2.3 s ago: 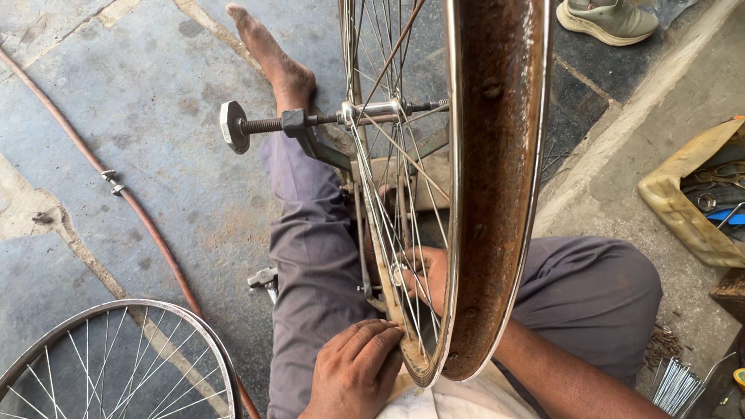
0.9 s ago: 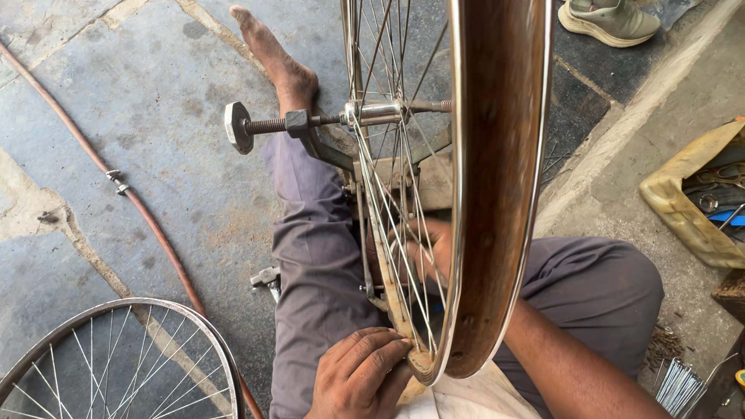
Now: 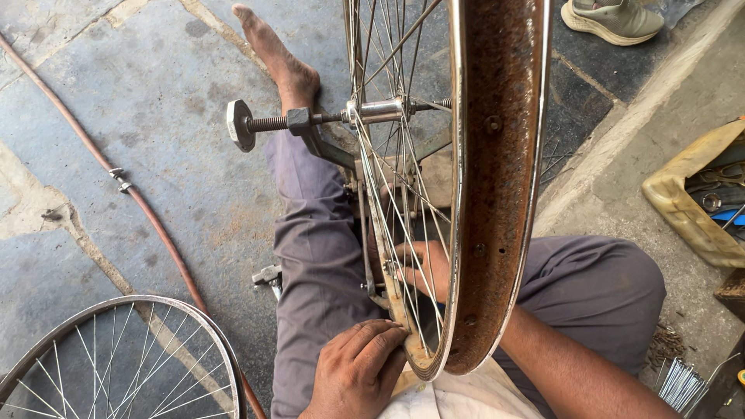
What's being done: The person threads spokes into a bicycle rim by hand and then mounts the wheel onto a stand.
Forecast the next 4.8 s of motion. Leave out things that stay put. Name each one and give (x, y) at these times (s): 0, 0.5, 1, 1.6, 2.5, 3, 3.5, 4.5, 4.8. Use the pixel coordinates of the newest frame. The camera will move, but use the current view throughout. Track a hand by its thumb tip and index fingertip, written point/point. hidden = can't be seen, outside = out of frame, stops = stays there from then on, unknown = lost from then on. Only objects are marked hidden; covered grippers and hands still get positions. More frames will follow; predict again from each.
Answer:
rusty spoked bicycle wheel: (454, 175) (461, 173) (450, 172) (451, 173) (472, 173) stops
small round metal spoke wrench: (395, 269) (397, 265) (386, 275) (397, 266) (410, 254) (409, 254) (410, 254) (408, 253) (401, 278)
left hand: (404, 352)/(401, 333) (402, 347)/(399, 326) (402, 344)/(399, 323) (402, 343)/(398, 323) (393, 339)/(390, 313) (399, 346)/(392, 323) (401, 345)/(396, 325) (404, 356)/(401, 337) (403, 346)/(399, 329)
right hand: (396, 272)/(392, 253) (397, 263)/(400, 256) (387, 279)/(378, 266) (382, 276)/(385, 262) (409, 252)/(404, 243) (409, 245)/(409, 237) (410, 251)/(415, 234) (406, 244)/(405, 233) (402, 273)/(403, 267)

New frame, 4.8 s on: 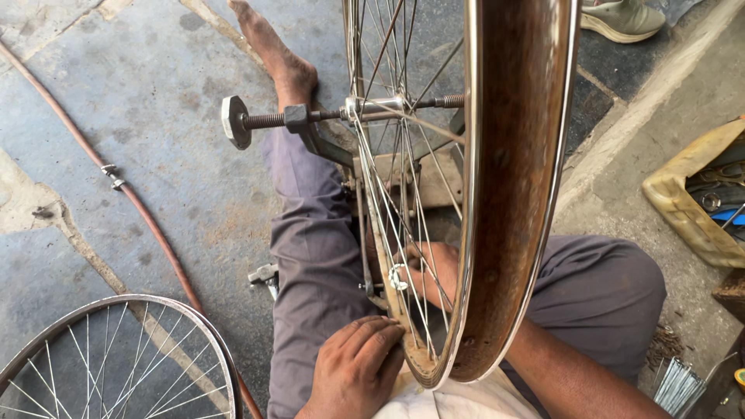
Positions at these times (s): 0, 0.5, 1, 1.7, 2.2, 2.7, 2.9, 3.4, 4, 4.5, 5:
small round metal spoke wrench: (399, 277) (398, 276) (396, 275) (392, 280) (413, 237) (396, 269) (395, 265) (394, 269) (389, 270) (391, 271) (389, 265)
left hand: (401, 346)/(397, 329) (401, 346)/(396, 326) (400, 344)/(397, 325) (401, 348)/(397, 327) (412, 362)/(399, 336) (402, 348)/(397, 328) (402, 348)/(397, 328) (403, 348)/(398, 328) (403, 350)/(397, 332) (405, 352)/(400, 334) (415, 364)/(404, 346)
right hand: (401, 271)/(401, 265) (398, 278)/(396, 262) (397, 276)/(403, 255) (392, 287)/(383, 277) (416, 234)/(410, 224) (392, 269)/(390, 253) (393, 261)/(391, 253) (391, 274)/(392, 258) (399, 276)/(386, 273) (392, 269)/(384, 252) (392, 267)/(389, 254)

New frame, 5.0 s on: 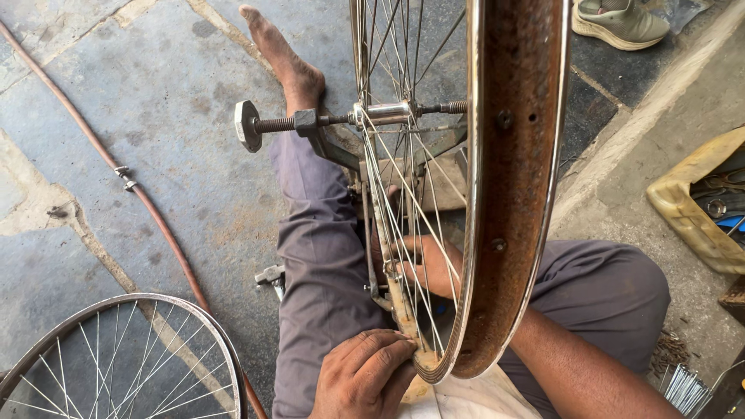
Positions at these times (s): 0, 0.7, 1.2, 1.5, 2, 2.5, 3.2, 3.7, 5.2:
rusty spoked bicycle wheel: (470, 175) (469, 176) (466, 176) (472, 176) (470, 176) (465, 176) (462, 176) (456, 176) (451, 169)
small round metal spoke wrench: (393, 268) (389, 270) (392, 266) (413, 247) (397, 265) (403, 266) (401, 261) (399, 268) hidden
left hand: (419, 366)/(408, 348) (418, 364)/(409, 345) (419, 363)/(409, 343) (422, 372)/(406, 345) (410, 358)/(406, 339) (407, 358)/(403, 339) (405, 358)/(402, 337) (434, 389)/(411, 353) (356, 264)/(357, 274)
right hand: (397, 270)/(393, 257) (385, 272)/(389, 257) (393, 274)/(389, 256) (412, 240)/(411, 230) (400, 266)/(397, 254) (394, 270)/(403, 251) (385, 271)/(397, 254) (394, 266)/(405, 254) (430, 257)/(425, 276)

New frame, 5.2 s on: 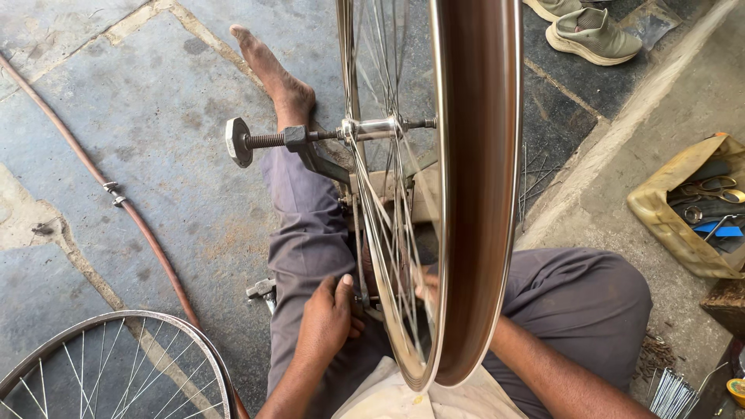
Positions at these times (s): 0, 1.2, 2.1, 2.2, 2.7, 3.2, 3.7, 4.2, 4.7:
rusty spoked bicycle wheel: (440, 180) (424, 158) (415, 150) (415, 148) (410, 145) (401, 138) (397, 130) (392, 109) (397, 105)
left hand: (348, 275)/(350, 286) (335, 144)/(325, 138) (336, 141)/(331, 132) (337, 141)/(332, 132) (335, 143)/(330, 134) (330, 142)/(329, 134) (333, 127)/(333, 103) (458, 244)/(363, 125) (428, 247)/(374, 166)
right hand: (422, 267)/(417, 287) (386, 261)/(390, 252) (420, 127)/(415, 117) (422, 126)/(415, 121) (413, 122)/(410, 117) (421, 125)/(425, 136) (421, 126)/(421, 141) (404, 130)/(411, 136) (407, 130)/(410, 134)

